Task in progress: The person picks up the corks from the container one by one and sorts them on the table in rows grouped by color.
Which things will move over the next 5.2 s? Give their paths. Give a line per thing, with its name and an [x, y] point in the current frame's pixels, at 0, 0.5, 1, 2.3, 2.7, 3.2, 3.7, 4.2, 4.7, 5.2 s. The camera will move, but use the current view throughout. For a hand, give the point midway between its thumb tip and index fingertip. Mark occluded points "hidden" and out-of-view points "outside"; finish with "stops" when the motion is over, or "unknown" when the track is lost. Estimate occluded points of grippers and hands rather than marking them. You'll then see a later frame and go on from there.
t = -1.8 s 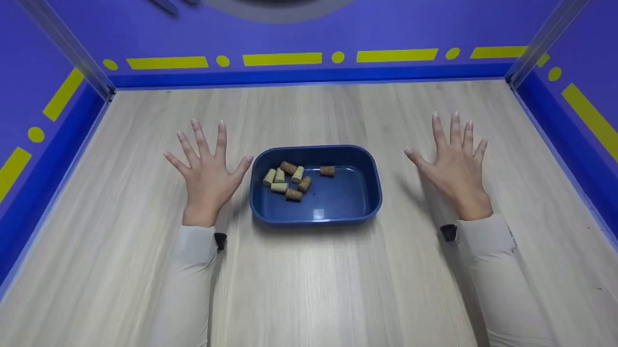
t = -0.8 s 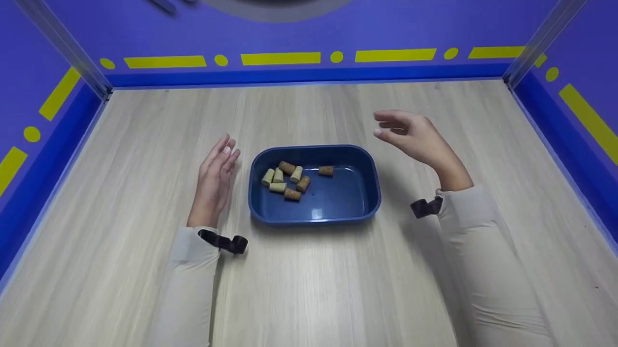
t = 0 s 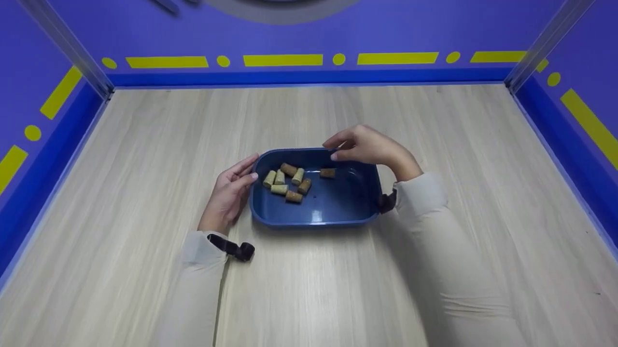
light beige cork: [297, 176] [297, 176] [297, 176] [294, 179] [294, 180] [294, 180] [296, 179] [300, 167] [322, 153] [347, 147]
right hand: [332, 156] [322, 170] [304, 177] [296, 186] [299, 186] [295, 184] [297, 182] [304, 171] [323, 158] [349, 154]

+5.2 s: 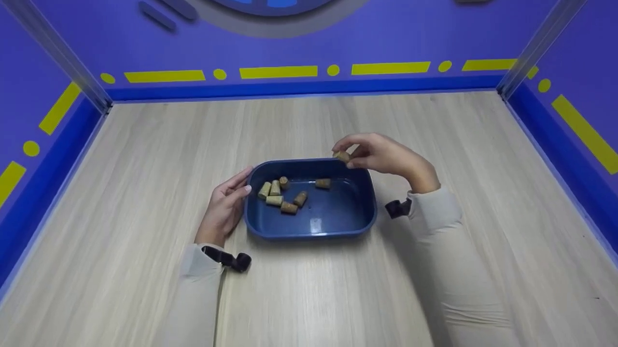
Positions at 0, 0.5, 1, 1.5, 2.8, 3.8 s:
light beige cork: [342, 156] [365, 155] [379, 163] [389, 171] stops
right hand: [344, 163] [368, 159] [381, 168] [390, 174] [392, 176] [368, 155]

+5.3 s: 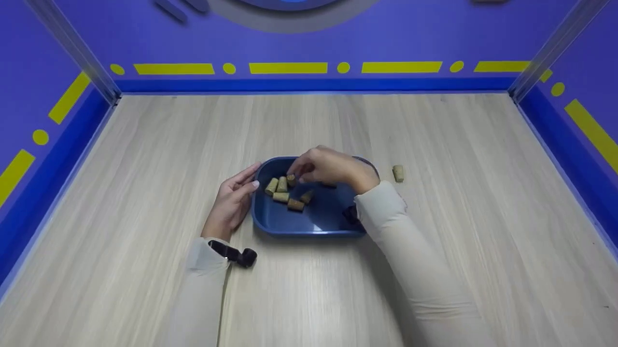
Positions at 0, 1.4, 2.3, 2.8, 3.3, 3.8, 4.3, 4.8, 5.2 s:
light beige cork: [281, 197] [281, 197] [275, 202] [276, 205] [283, 200] [297, 184] [323, 170] [351, 161] [376, 160]
right hand: [299, 182] [287, 199] [282, 205] [282, 207] [288, 201] [304, 186] [330, 172] [357, 167] [379, 164]

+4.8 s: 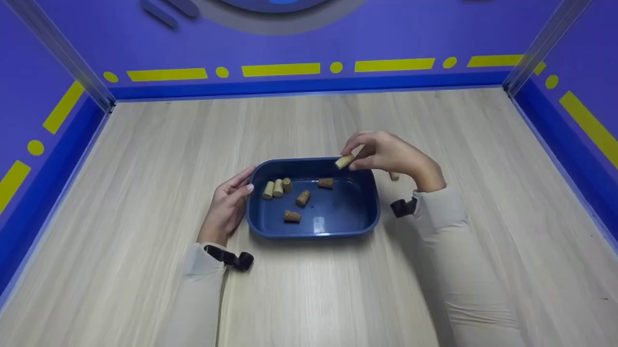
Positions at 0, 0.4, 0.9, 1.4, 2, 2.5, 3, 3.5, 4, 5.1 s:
light beige cork: [344, 161] [370, 159] [395, 158] [404, 165] [406, 170] stops
right hand: [351, 167] [373, 163] [393, 164] [405, 169] [407, 175] [406, 175] [408, 170] [407, 161] [380, 148] [299, 173]

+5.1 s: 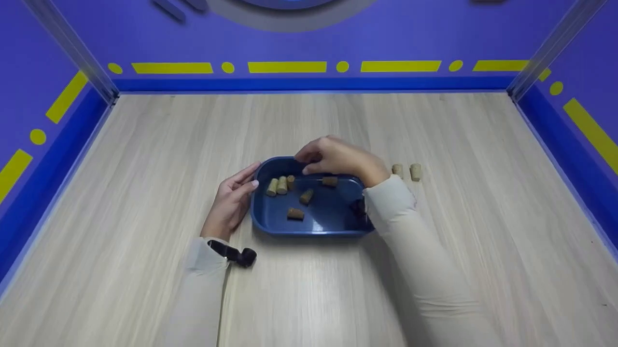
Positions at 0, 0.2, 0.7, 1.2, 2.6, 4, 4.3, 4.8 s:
light beige cork: [282, 185] [282, 185] [282, 185] [284, 189] [289, 182] [381, 152] [398, 157] [419, 164]
right hand: [304, 170] [296, 177] [286, 189] [288, 194] [293, 186] [385, 157] [403, 162] [422, 168]

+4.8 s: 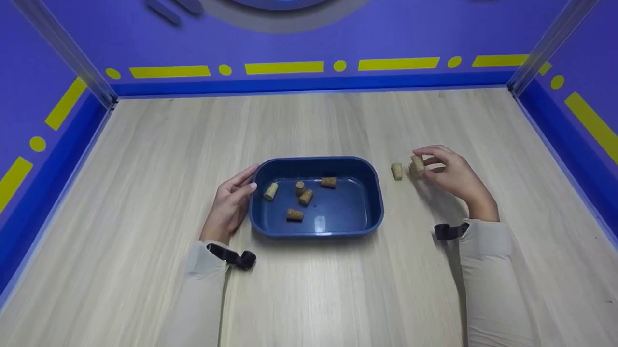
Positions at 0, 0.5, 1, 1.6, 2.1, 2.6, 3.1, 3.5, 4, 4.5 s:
right hand: [422, 166] [431, 170] [421, 172] [423, 172] [423, 172] [424, 172] [422, 156] [395, 152] [355, 154] [313, 166]

